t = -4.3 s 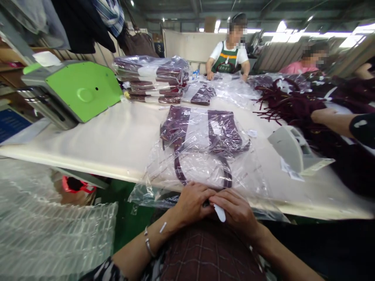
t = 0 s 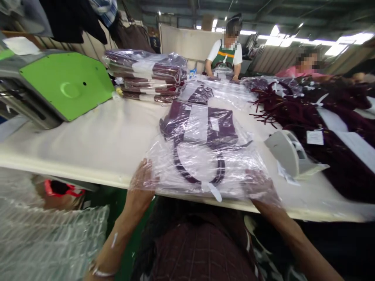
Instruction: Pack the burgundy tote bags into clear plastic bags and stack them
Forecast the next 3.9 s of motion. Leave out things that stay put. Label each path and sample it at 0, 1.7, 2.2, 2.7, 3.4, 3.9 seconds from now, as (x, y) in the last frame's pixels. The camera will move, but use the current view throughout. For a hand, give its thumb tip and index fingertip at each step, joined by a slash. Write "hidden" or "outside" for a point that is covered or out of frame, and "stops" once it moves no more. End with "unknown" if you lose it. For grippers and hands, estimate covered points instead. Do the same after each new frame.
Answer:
burgundy tote bag with white paper band: (199, 126) (197, 126) (201, 125) (207, 123) (213, 125) (213, 127)
clear plastic bag: (200, 156) (195, 151) (195, 146) (194, 140) (199, 144) (211, 150)
left hand: (155, 181)/(153, 166) (174, 123)/(167, 129) unknown
right hand: (245, 184)/(240, 177) (205, 136)/(210, 131) unknown

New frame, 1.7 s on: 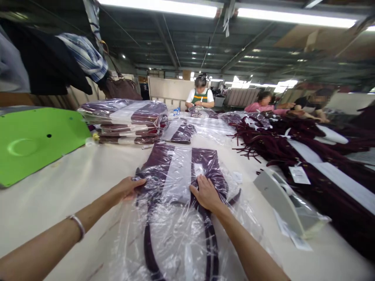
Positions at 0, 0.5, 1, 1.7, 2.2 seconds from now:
burgundy tote bag with white paper band: (180, 176) (185, 175) (189, 174) (197, 174) (197, 178)
clear plastic bag: (180, 211) (179, 205) (177, 199) (184, 200) (196, 218)

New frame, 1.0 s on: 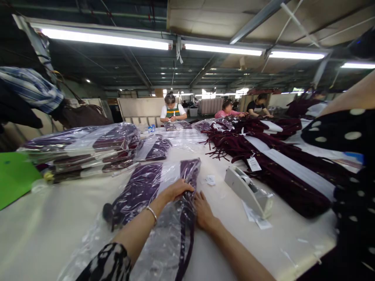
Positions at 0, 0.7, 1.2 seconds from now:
burgundy tote bag with white paper band: (159, 191) (169, 189) (168, 194)
clear plastic bag: (149, 222) (160, 222) (166, 237)
left hand: (196, 189)/(193, 185) (213, 196)/(206, 190) outside
right hand: (183, 204)/(182, 195) (209, 173)/(205, 170) (190, 239)/(183, 215)

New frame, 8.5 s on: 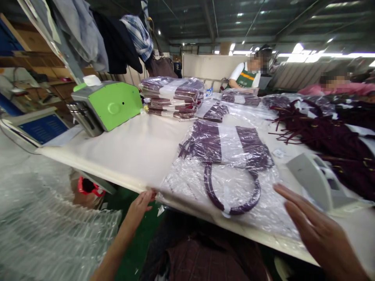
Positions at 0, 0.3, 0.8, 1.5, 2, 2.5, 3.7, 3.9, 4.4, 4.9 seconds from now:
clear plastic bag: (229, 173) (227, 174) (235, 170) (228, 169) (224, 171) (210, 169) (218, 174) (217, 173) (216, 170) (215, 169)
left hand: (150, 194)/(153, 198) (162, 197)/(159, 205) (216, 144)/(214, 153) (216, 152)/(213, 152) (213, 153)/(210, 154) (206, 152)/(200, 154) (206, 154)/(203, 154) stops
right hand: (283, 208)/(270, 188) (200, 162)/(201, 150) (208, 156)/(216, 138) (225, 156)/(226, 157) (257, 158)/(263, 158) (349, 186)/(347, 188) (291, 176)/(292, 182) (227, 154)/(227, 151) (212, 160)/(217, 160) (211, 157)/(219, 156)

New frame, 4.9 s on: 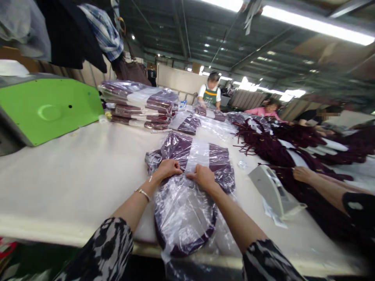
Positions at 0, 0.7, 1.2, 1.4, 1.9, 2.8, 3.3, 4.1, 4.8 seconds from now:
clear plastic bag: (190, 189) (189, 172) (188, 181) (189, 182) (186, 167) (185, 168) (184, 169) (179, 164) (179, 163)
left hand: (181, 171)/(178, 171) (158, 149)/(152, 141) (179, 220)/(188, 197) (182, 250)/(188, 213) (156, 201)/(156, 187) (179, 163)/(179, 162) (179, 162)/(178, 164) (179, 161)/(175, 163) (180, 161)/(175, 162)
right hand: (187, 175)/(194, 173) (217, 173)/(218, 169) (230, 248)/(219, 223) (215, 250)/(206, 244) (185, 165)/(189, 172) (184, 168)/(186, 171) (193, 174)/(194, 170) (287, 188)/(287, 192) (305, 208)/(306, 207)

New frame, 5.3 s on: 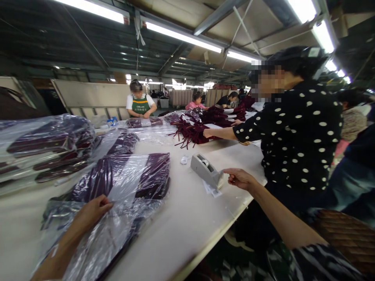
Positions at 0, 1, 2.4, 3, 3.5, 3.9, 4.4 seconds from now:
clear plastic bag: (114, 207) (115, 208) (124, 204) (121, 208) (114, 212) (112, 208) (124, 205)
left hand: (112, 203)/(107, 208) (112, 204)/(107, 209) (113, 214)/(109, 211) (110, 212)/(106, 210) (115, 205)/(107, 206) (114, 206)/(106, 205) (111, 198)/(109, 200)
right hand: (223, 171)/(227, 172) (224, 178)/(227, 182) (113, 216)/(122, 199) (181, 161)/(183, 155) (221, 168)/(223, 172) (217, 168)/(219, 169) unknown

